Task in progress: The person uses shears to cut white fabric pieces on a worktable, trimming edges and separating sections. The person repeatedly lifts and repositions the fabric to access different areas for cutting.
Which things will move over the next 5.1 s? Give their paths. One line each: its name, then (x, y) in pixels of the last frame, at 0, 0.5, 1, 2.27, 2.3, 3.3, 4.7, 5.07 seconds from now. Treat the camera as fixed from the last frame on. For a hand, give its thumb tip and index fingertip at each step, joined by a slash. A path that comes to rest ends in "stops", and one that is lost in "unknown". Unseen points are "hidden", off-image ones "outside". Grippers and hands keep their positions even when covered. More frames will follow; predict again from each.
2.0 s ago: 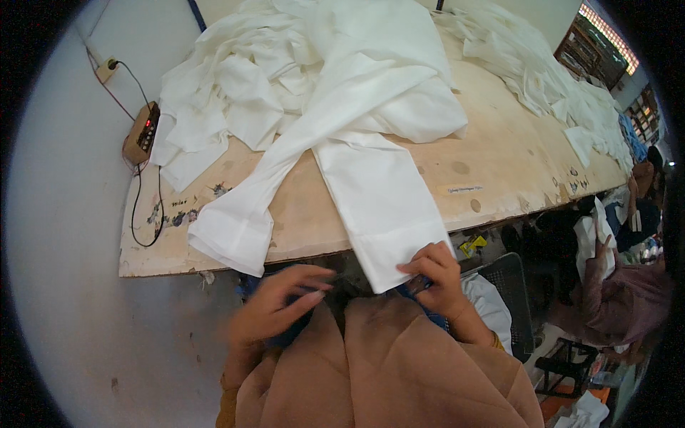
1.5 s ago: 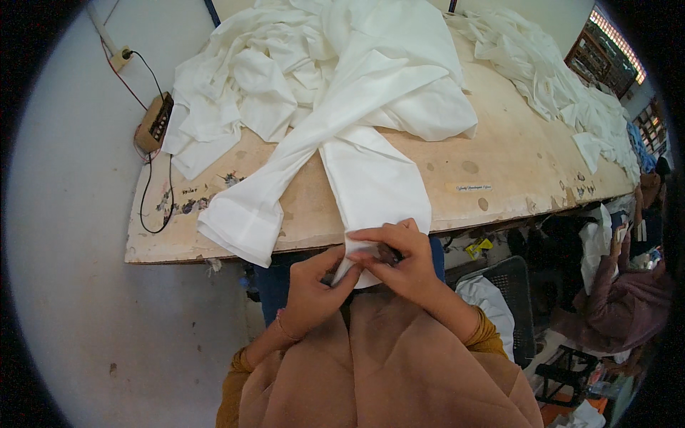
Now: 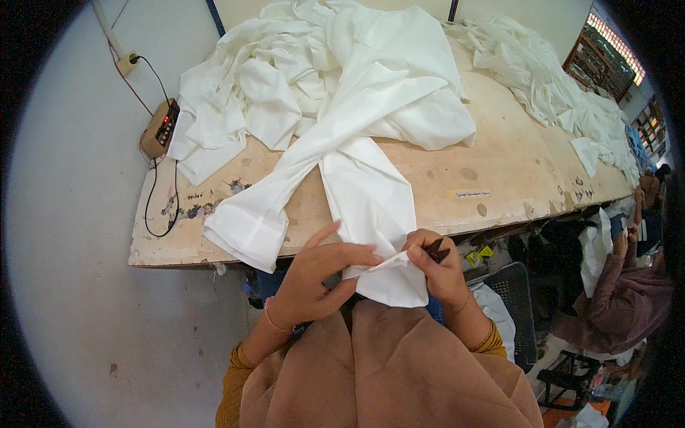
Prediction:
small dark thread snips: (436, 251) (393, 257) (389, 261) (412, 228) (412, 228) (432, 214) (408, 254) (409, 244)
left hand: (350, 273)/(370, 255) (358, 263)/(369, 254) (361, 261)/(372, 253) (351, 249)/(361, 246) (350, 246)/(360, 242) (369, 254)/(368, 216) (365, 273)/(361, 216) (322, 254)/(337, 210)
right hand: (405, 250)/(404, 256) (392, 264)/(390, 252) (386, 268)/(386, 257) (385, 232)/(385, 232) (385, 233)/(386, 231) (401, 215)/(401, 198) (393, 248)/(389, 242) (384, 251)/(396, 251)

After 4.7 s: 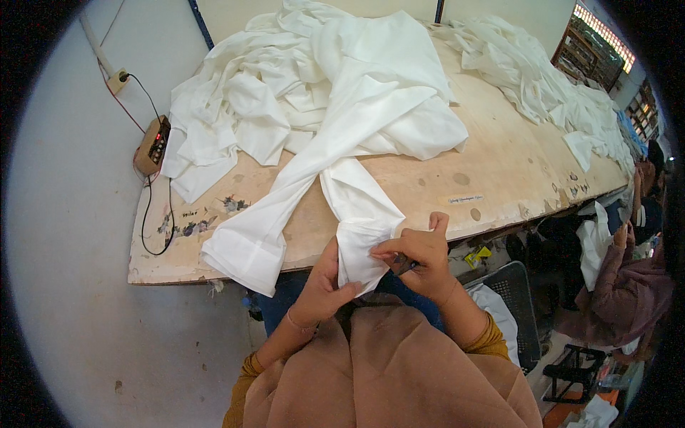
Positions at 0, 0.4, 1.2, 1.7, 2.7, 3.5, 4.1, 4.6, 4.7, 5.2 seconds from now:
white long-sleeved shirt: (377, 112) (377, 112) (375, 114) (375, 113) (400, 126) (372, 151) (342, 215) (345, 130) (342, 132) (334, 154)
small dark thread snips: (402, 264) (403, 254) (390, 264) (418, 256) (423, 206) hidden hidden (446, 200) (447, 213) (452, 266)
left hand: (360, 285)/(354, 228) (316, 268)/(331, 222) (286, 228)/(308, 201) (318, 249)/(327, 231) (409, 308)/(424, 276) (120, 145)/(119, 128) (99, 183)/(98, 167) (305, 243)/(295, 204) (292, 247)/(287, 219) (334, 292)/(349, 298)
right hand: (386, 259)/(382, 254) (378, 263)/(390, 262) (386, 247)/(375, 243) (387, 263)/(391, 244) (415, 210)/(427, 168) (610, 178)/(609, 157) (601, 106)/(596, 88) (437, 200)/(436, 180) (436, 216)/(437, 199) (432, 273)/(436, 256)

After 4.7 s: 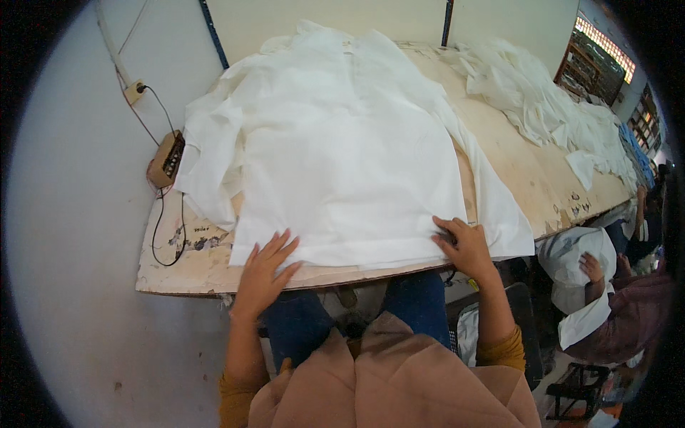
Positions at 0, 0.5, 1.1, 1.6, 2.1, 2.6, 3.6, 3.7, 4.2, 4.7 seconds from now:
white long-sleeved shirt: (348, 158) (340, 179) (343, 174) (336, 180) stops
small dark thread snips: (447, 236) (451, 288) (452, 262) (430, 279) (421, 285) (411, 290) (415, 290) (426, 299) (415, 296) (408, 287)
left hand: (298, 267)/(293, 241) (336, 311)/(351, 317) (290, 242)/(313, 234) (326, 286)/(325, 278) (361, 286)/(367, 274) (380, 288)/(373, 270) (384, 287)/(378, 273) (382, 285)/(375, 269) (378, 285)/(370, 263) (377, 282)/(374, 263)
right hand: (437, 240)/(437, 223) (431, 295)/(436, 278) (438, 260)/(445, 249) (424, 288)/(419, 266) (392, 304)/(382, 282) (391, 284)/(396, 280) (399, 290)/(401, 288) (406, 303)/(409, 303) (395, 292)/(400, 291) (397, 294)/(404, 281)

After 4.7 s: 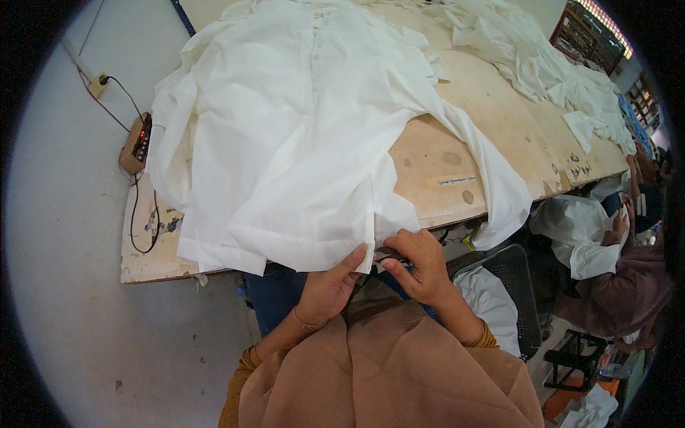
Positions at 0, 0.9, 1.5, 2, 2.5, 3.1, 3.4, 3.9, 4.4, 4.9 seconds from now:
white long-sleeved shirt: (305, 137) (305, 134) (304, 134) (303, 134) (307, 142) (300, 131) (298, 126) (309, 127) (308, 134) (342, 130)
small dark thread snips: (392, 255) (387, 252) (392, 241) (388, 233) (504, 200) (403, 212) (493, 189) (520, 156) (457, 162) (484, 149)
left hand: (357, 249)/(353, 228) (347, 249)/(363, 238) (356, 241)/(355, 233) (361, 243)/(360, 237) (281, 246)/(291, 222) (248, 251)/(238, 235) (220, 247)/(196, 218) (212, 226)/(212, 224) (212, 226)/(216, 230) (234, 239)/(236, 237)
right hand: (379, 264)/(388, 248) (378, 250)/(375, 234) (374, 254)/(387, 224) (380, 241)/(389, 224) (479, 185)/(481, 172) (411, 222)/(393, 193) (489, 199)/(484, 179) (508, 155)/(511, 145) (457, 168)/(456, 154) (482, 150)/(488, 139)

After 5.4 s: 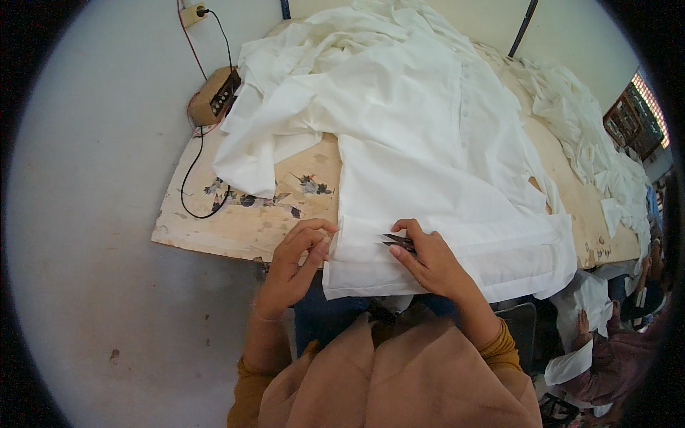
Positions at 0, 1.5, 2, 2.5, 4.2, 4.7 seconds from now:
white long-sleeved shirt: (428, 158) (423, 157) (417, 152) (418, 147) (416, 157) (415, 148)
small dark thread snips: (401, 243) (540, 211) (438, 214) (406, 208) (392, 236) (407, 216)
left hand: (326, 240)/(328, 244) (324, 247)/(332, 229) (305, 289)/(296, 274) (330, 279)/(329, 272) (325, 228)/(314, 217) (313, 203)/(314, 201)
right hand: (396, 246)/(401, 231) (522, 210)/(526, 199) (441, 210)/(429, 182) (404, 216)/(392, 193) (402, 237)/(388, 220) (407, 215)/(391, 191)

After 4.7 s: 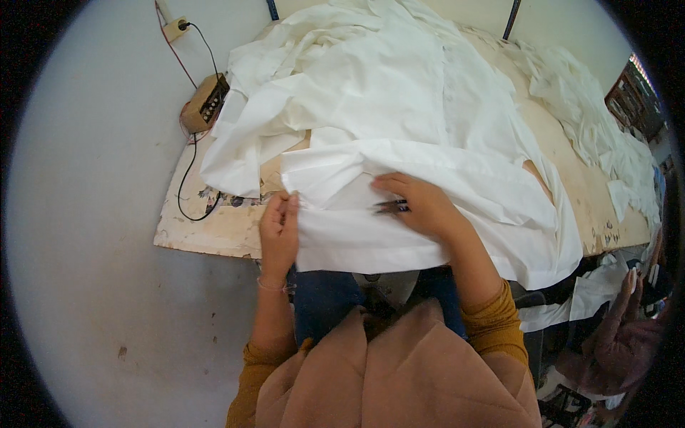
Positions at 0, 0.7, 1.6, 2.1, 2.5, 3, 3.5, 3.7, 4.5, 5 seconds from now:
white long-sleeved shirt: (401, 137) (398, 143) (410, 145) (419, 147) (425, 150) (424, 152) (429, 155) stops
small dark thread snips: (394, 207) (476, 217) (520, 280) (522, 272) (577, 302) (515, 290) (520, 309) (508, 301) (488, 289) (486, 288)
left hand: (296, 199)/(298, 197) (326, 212)/(309, 189) unknown
right hand: (394, 206)/(376, 182) (477, 225)/(475, 196) (495, 287)/(492, 283) (505, 269)/(510, 263) (583, 301)/(571, 304) (496, 282)/(497, 287) (502, 308)/(493, 307) (505, 311)/(492, 291) (480, 290)/(493, 281) (480, 290)/(494, 284)

